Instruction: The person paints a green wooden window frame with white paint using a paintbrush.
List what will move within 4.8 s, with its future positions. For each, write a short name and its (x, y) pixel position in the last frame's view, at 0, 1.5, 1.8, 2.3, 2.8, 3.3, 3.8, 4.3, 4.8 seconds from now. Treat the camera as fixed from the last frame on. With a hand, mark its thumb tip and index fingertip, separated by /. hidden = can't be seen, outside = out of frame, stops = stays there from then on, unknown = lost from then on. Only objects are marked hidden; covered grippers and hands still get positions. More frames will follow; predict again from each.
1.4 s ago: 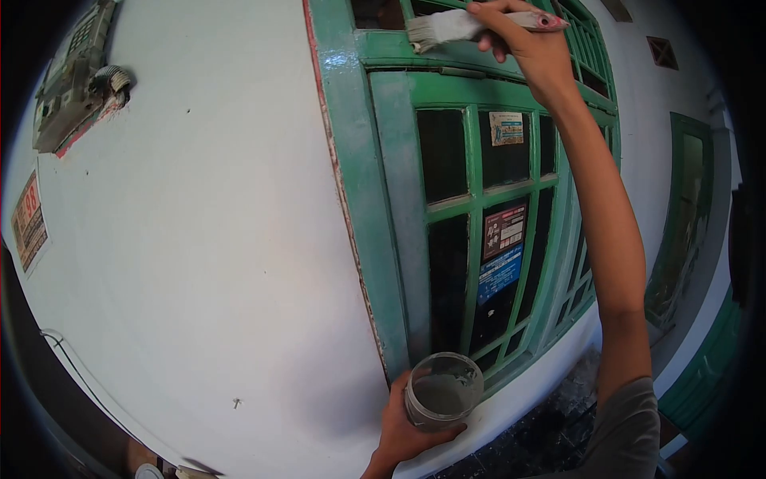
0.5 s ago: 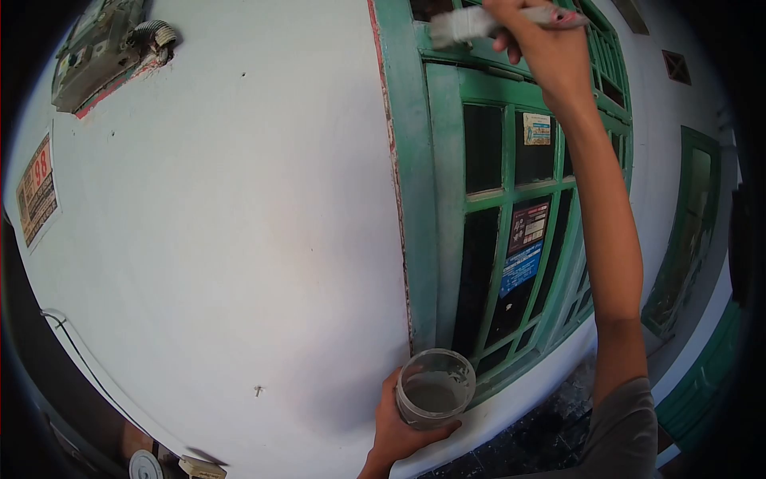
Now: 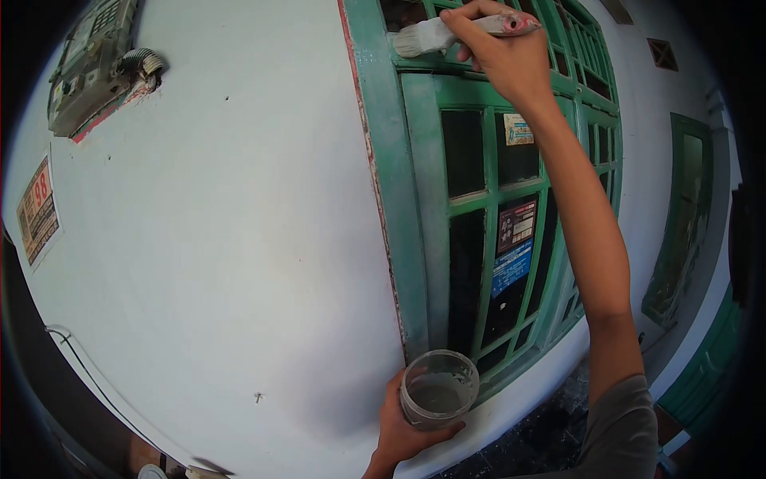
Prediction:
white paintbrush with pink handle tip: (464, 31) (493, 68) (489, 83) (519, 73) (517, 60) (526, 58) (484, 69) (486, 63) (513, 58)
clear plastic paint jar: (438, 389) (449, 382) (451, 381) (455, 380) (447, 386) (438, 387) (434, 387) (430, 387) (426, 389)
left hand: (462, 425)/(414, 368) (475, 414)/(426, 364) unknown
right hand: (457, 13)/(464, 33) (482, 58)/(484, 53) (478, 72)/(481, 68) (510, 62)/(512, 57) (520, 48)/(515, 48) (511, 43)/(512, 46) (467, 53)/(475, 56) (464, 46)/(469, 51) (497, 40)/(497, 48)

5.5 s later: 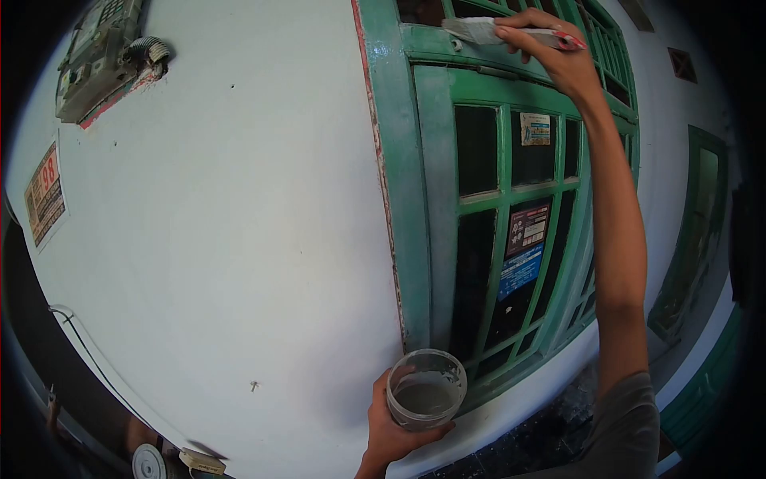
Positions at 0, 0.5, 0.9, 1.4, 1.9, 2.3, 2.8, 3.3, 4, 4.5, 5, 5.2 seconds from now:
white paintbrush with pink handle tip: (512, 34) (533, 28) (489, 16) (503, 29) (488, 18) (564, 28) (596, 76) (558, 62) (592, 70) (534, 38) (552, 62) (535, 41)
clear plastic paint jar: (425, 389) (437, 386) (446, 385) (455, 384) (450, 386) (453, 385) (460, 379) (462, 372) (458, 370) (462, 369) (448, 375) (460, 376)
left hand: (455, 426)/(405, 370) (461, 422)/(413, 363) (471, 423)/(426, 364) (477, 425)/(435, 364) (474, 426)/(430, 365) (475, 425)/(431, 362) (486, 415)/(443, 357) (487, 408)/(443, 352) (486, 405)/(439, 348) (487, 405)/(441, 348) (475, 413)/(429, 352) (482, 415)/(441, 353)
right hand: (504, 28)/(502, 27) (519, 17)/(523, 27) outside/(476, 12) (492, 14)/(496, 27) (486, 4)/(496, 15) (557, 11)/(555, 21) (589, 65)/(590, 66) (543, 46)/(543, 48) (577, 57)/(580, 62) (531, 26)/(529, 33) (537, 53)/(543, 52) (518, 30)/(521, 39)

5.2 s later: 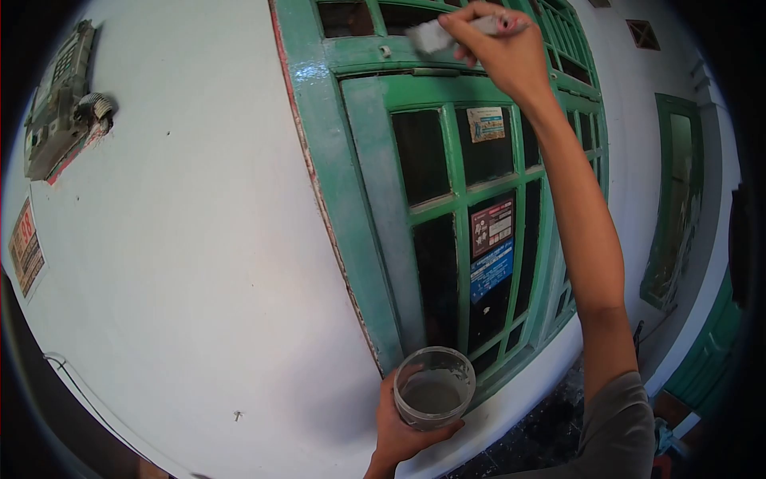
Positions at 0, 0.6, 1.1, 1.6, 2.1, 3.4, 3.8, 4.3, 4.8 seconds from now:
white paintbrush with pink handle tip: (464, 30) (493, 43) (530, 47) (554, 57) (555, 55) (553, 56) (549, 60) (621, 185) (579, 306)
clear plastic paint jar: (433, 388) (436, 394) (467, 382) (497, 361) (513, 354) (519, 353) (522, 352) (516, 367) (510, 375)
left hand: (462, 424)/(411, 367) (462, 430)/(413, 372) (493, 403)/(450, 368) (521, 378)/(477, 352) (536, 372)/(494, 346) (543, 368)/(503, 347) (544, 367)/(504, 346) (540, 376)/(498, 360) (532, 386)/(493, 371)
right hand: (444, 23)/(450, 31) (488, 31)/(486, 36) (533, 40)/(533, 50) (558, 54)/(559, 60) (546, 62)/(549, 61) (547, 55)/(547, 56) (550, 53)/(548, 55) (630, 185)/(624, 179) (594, 298)/(589, 299)

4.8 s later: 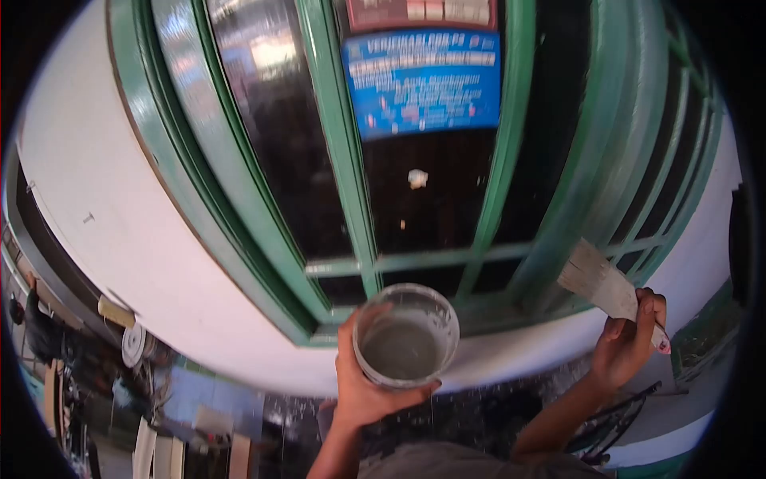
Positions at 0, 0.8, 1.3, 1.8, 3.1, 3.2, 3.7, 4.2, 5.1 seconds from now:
white paintbrush with pink handle tip: (618, 298) (425, 353) (383, 392) (436, 412) hidden (735, 261) hidden (731, 198) hidden
clear plastic paint jar: (405, 338) (358, 349) (335, 371) (386, 379) (420, 198) (408, 198) (437, 179) (462, 176) (524, 131)
left hand: (435, 386)/(375, 307) (366, 381)/(332, 304) (335, 399)/(309, 302) (382, 405)/(361, 303) (433, 375)/(384, 110) (419, 379)/(374, 112) (446, 373)/(400, 100) (483, 347)/(426, 97) (559, 291)/(481, 73)
right hand: (651, 305)/(641, 299) (438, 345)/(442, 341) (347, 358)/(378, 377) (407, 369)/(433, 400) unknown

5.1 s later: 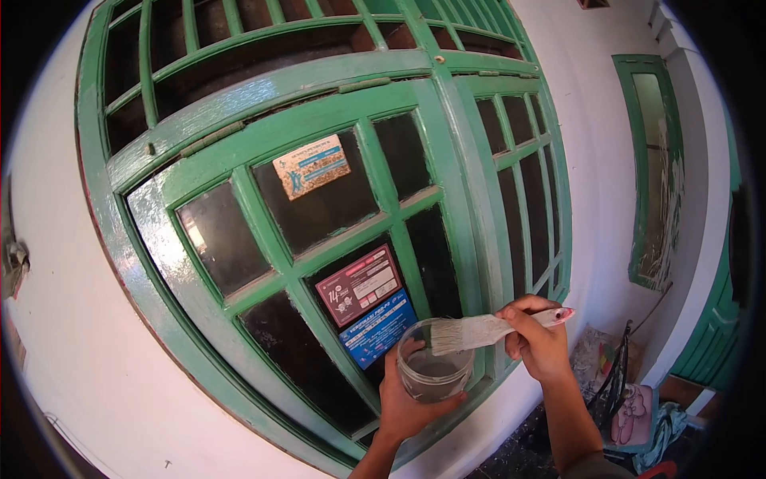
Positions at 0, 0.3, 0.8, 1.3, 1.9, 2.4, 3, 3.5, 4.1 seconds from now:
white paintbrush with pink handle tip: (500, 327) (484, 324) (415, 360) (217, 201) (253, 184) (189, 227) (344, 123) (183, 196) (235, 182)
clear plastic paint jar: (434, 360) (422, 363) (368, 395) (296, 419) (306, 427) (291, 429) (282, 434) stops
left hand: (464, 395)/(411, 341) (452, 396)/(396, 344) (400, 423)/(339, 377) (331, 446)/(273, 404) (336, 464)/(287, 413) (321, 460)/(271, 415) (316, 465)/(263, 418) stops
right hand: (508, 310)/(503, 317) (495, 305)/(491, 310) (420, 346)/(418, 348) (219, 193)/(223, 181) (239, 167)/(244, 161) (173, 215)/(174, 207) (328, 105)/(335, 111) (174, 179)/(180, 185) (222, 167)/(229, 166)

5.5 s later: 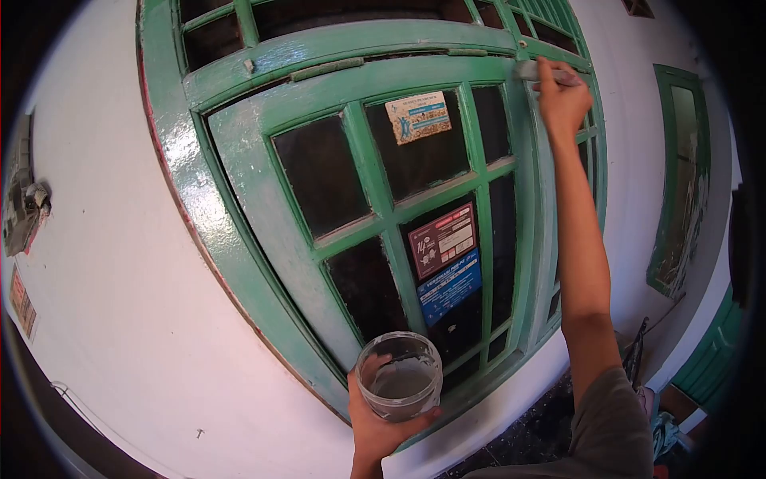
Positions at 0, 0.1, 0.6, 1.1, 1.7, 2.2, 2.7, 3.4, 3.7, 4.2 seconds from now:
white paintbrush with pink handle tip: (548, 74) (520, 72) (521, 77) (525, 69) (501, 48) (470, 61) (506, 70) (462, 54) (490, 53) (502, 95)
clear plastic paint jar: (399, 376) (405, 373) (413, 371) (428, 361) (420, 368) (415, 371) (419, 372) (401, 378) (390, 382) (397, 381)
left hand: (439, 413)/(376, 358) (445, 410)/(382, 355) (452, 407)/(390, 352) (467, 396)/(404, 345) (460, 403)/(398, 350) (454, 409)/(394, 354) (457, 409)/(397, 353) (439, 415)/(381, 359) (430, 417)/(373, 364) (434, 417)/(377, 362)
right hand: (535, 58)/(537, 66) (510, 59)/(513, 64) (521, 59)/(517, 67) (520, 51)/(515, 57) (495, 27)/(491, 46) (467, 34)/(466, 54) (490, 47)/(493, 66) (456, 25)/(450, 44) (499, 31)/(491, 44) (533, 71)/(521, 81)

